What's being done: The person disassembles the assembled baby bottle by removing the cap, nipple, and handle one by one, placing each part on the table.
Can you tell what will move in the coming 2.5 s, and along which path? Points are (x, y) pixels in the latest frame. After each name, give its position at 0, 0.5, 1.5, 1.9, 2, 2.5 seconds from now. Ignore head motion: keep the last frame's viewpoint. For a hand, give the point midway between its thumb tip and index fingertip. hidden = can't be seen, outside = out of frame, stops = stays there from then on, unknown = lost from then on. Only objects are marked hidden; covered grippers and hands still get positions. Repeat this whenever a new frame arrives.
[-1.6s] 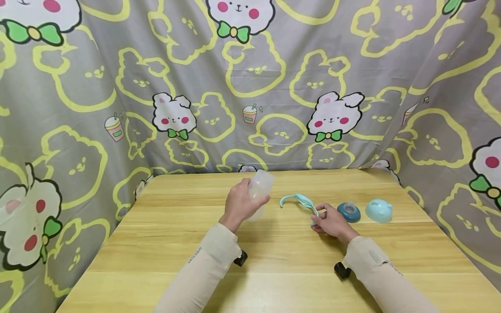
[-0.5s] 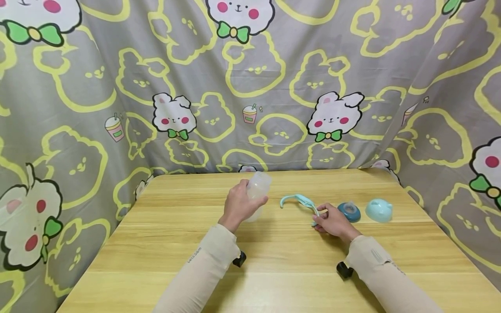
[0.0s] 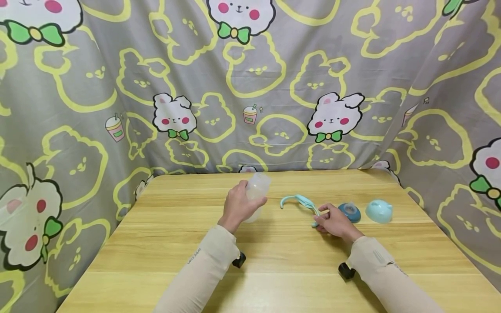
translucent baby bottle body: (256, 192) (254, 194) (252, 202) (253, 202) (253, 202) hidden

